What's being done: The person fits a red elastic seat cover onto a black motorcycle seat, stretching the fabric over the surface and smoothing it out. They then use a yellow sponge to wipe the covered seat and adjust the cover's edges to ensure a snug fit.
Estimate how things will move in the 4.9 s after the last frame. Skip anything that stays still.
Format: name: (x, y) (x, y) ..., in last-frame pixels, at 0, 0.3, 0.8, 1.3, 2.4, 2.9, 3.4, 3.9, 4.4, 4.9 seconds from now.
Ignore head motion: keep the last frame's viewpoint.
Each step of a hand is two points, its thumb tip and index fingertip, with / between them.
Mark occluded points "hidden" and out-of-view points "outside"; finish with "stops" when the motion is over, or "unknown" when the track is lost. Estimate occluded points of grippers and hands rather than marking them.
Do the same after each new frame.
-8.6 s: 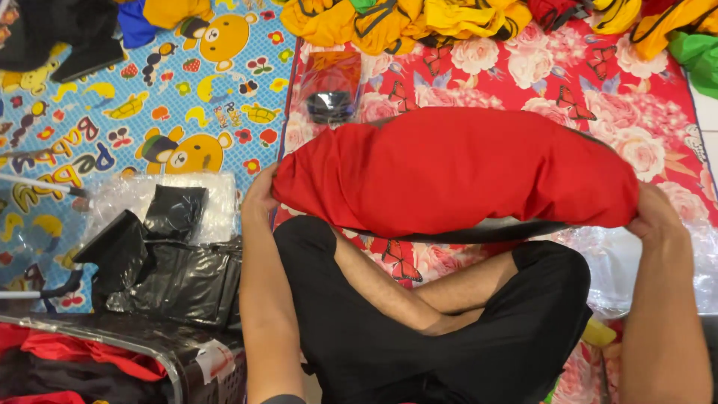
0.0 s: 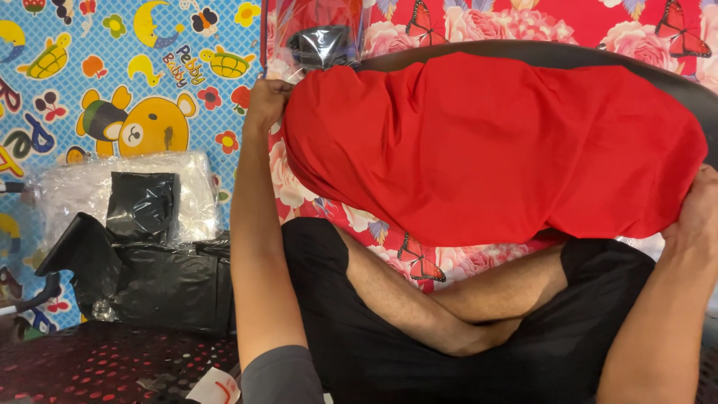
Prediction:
red elastic seat cover: (488, 146) (484, 142) (501, 125) (515, 137) (471, 148) (453, 153) (520, 151) (542, 138) (497, 149) (501, 146)
black motorcycle seat: (499, 140) (499, 140) (499, 140) (499, 140) (499, 140) (499, 140) (505, 151) (490, 140) (478, 148) (478, 148)
left hand: (284, 95)/(299, 92) (295, 71)/(311, 91) (284, 120)/(265, 124) (292, 161)/(280, 158) (276, 141)/(267, 138) (715, 143)/outside outside outside (690, 122)/(674, 120) (693, 125)/(679, 125)
right hand: (680, 179)/(694, 187) (678, 168)/(680, 165) outside outside (685, 158)/(687, 168) outside/(714, 163) outside/(709, 181) (694, 228)/(685, 224) (695, 201)/(682, 204) (695, 202)/(685, 206)

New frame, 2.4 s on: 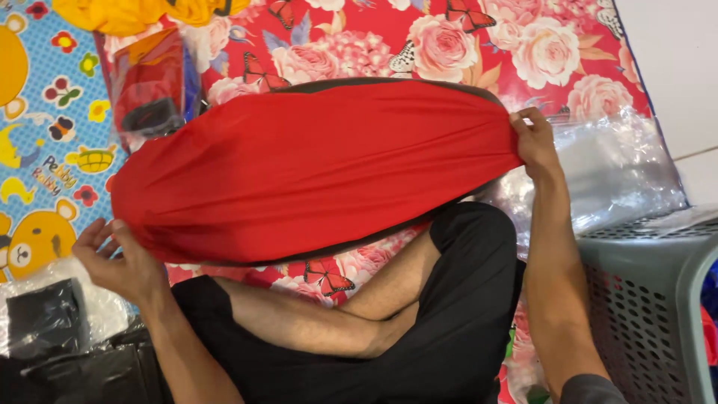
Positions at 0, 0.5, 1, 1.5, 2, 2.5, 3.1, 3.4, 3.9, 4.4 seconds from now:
red elastic seat cover: (314, 168) (318, 174) (345, 160) (359, 144) (341, 161) (344, 158) (394, 173) (391, 160) (394, 161) (399, 144)
black motorcycle seat: (314, 172) (314, 172) (340, 163) (335, 155) (333, 164) (333, 164) (381, 180) (371, 170) (363, 177) (364, 158)
left hand: (114, 224)/(104, 224) (468, 109)/(471, 101) (527, 87)/(506, 90) (520, 81)/(507, 81) (503, 86)/(491, 87) (506, 87)/(498, 90) (530, 88)/(511, 95) (558, 76)/(515, 86) (504, 58)/(470, 83) (517, 55)/(470, 69)
right hand: (515, 115)/(519, 122) (528, 112)/(526, 114) (523, 124)/(520, 132) (532, 172)/(526, 171) (531, 148)/(524, 154) (532, 149)/(527, 155) (525, 174)/(526, 181) (530, 183)/(527, 180) (540, 178)/(527, 170) (556, 163)/(530, 151)

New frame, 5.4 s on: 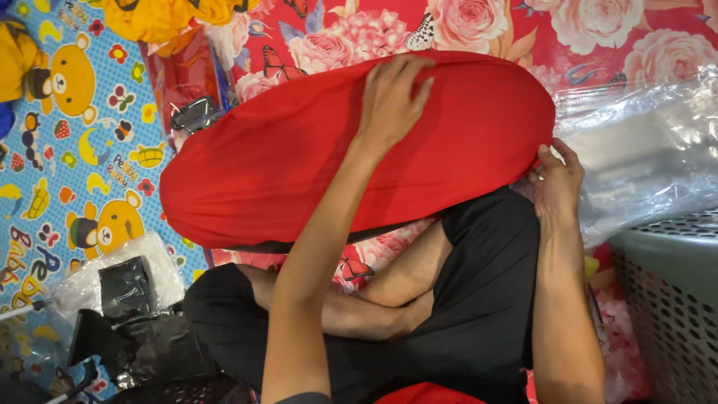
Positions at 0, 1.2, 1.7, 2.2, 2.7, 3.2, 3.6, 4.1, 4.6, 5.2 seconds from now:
red elastic seat cover: (348, 151) (309, 171) (316, 174) (347, 162) (346, 161) (347, 157) (327, 171) (321, 173) (324, 175) (317, 173)
black motorcycle seat: (348, 157) (332, 164) (339, 168) (350, 164) (349, 162) (357, 159) (353, 159) (336, 162) (324, 168) (324, 168)
yellow sponge: (590, 267) (590, 267) (590, 267) (590, 267) (590, 267) (590, 267) (590, 267) (590, 267) (568, 264) (581, 246)
left hand: (423, 80)/(425, 64) (149, 179)/(155, 179) (160, 171)/(153, 173) (174, 89)/(178, 115) (165, 71)/(159, 98) (96, 122)/(96, 154) (183, 205)/(154, 199) (354, 210)/(354, 179) (368, 225)/(378, 210) (352, 218)/(355, 213)
right hand: (542, 145)/(553, 138) (425, 203)/(456, 137) (440, 136)/(469, 113) (440, 129)/(474, 104) (439, 125)/(471, 100) (441, 128)/(473, 103) (420, 157)/(437, 116) (354, 272)/(350, 236) (565, 285)/(573, 260) (555, 258)/(619, 251)

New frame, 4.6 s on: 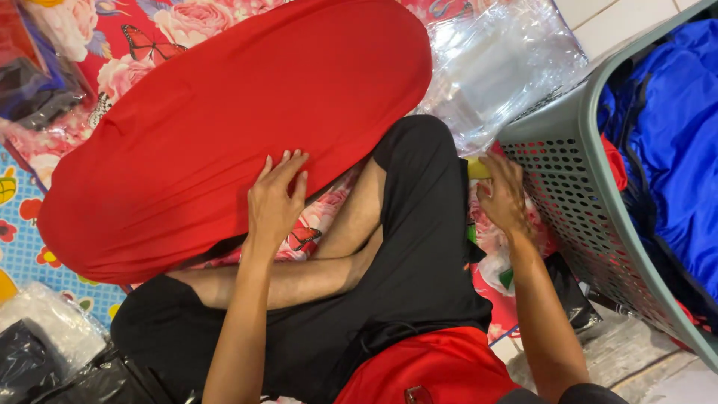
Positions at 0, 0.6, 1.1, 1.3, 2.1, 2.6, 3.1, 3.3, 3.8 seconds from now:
red elastic seat cover: (241, 129) (232, 129) (227, 133) (226, 132) (220, 136) stops
yellow sponge: (478, 168) (479, 142) (328, 118) (353, 96) (323, 60) (436, 27) (285, 37) outside (307, 3)
left hand: (302, 171)/(308, 153) (284, 169)/(286, 161) (281, 171)/(286, 166) (282, 171)/(286, 166) (276, 173)/(283, 168) (274, 175)/(281, 169) (276, 179)/(283, 171) (279, 179)/(285, 174) (282, 176)/(284, 177)
right hand: (481, 182)/(481, 158) (469, 150)/(511, 123) (331, 130)/(330, 122) (362, 103)/(364, 101) (339, 73)/(338, 58) (445, 26)/(442, 23) (308, 45)/(305, 40) (415, 5)/(413, 3) (333, 4)/(327, 2)

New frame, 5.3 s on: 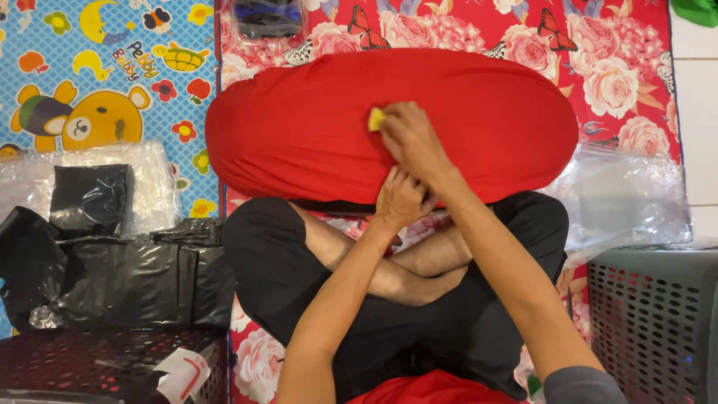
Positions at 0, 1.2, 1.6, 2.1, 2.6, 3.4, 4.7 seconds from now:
yellow sponge: (377, 119) (443, 159) (416, 168) (329, 157) (242, 173) (231, 93) (243, 66)
left hand: (431, 189)/(425, 187) (307, 135)/(296, 124) (272, 130)/(262, 126) (180, 164)/(173, 170) (176, 174)/(168, 183) (193, 163)/(185, 166) (278, 120)/(275, 117)
right hand: (390, 126)/(393, 123) (441, 172)/(442, 172) (412, 178)/(414, 181) (333, 169)/(335, 171) (253, 182)/(250, 177) (242, 99)/(239, 100) (246, 58)/(248, 58)

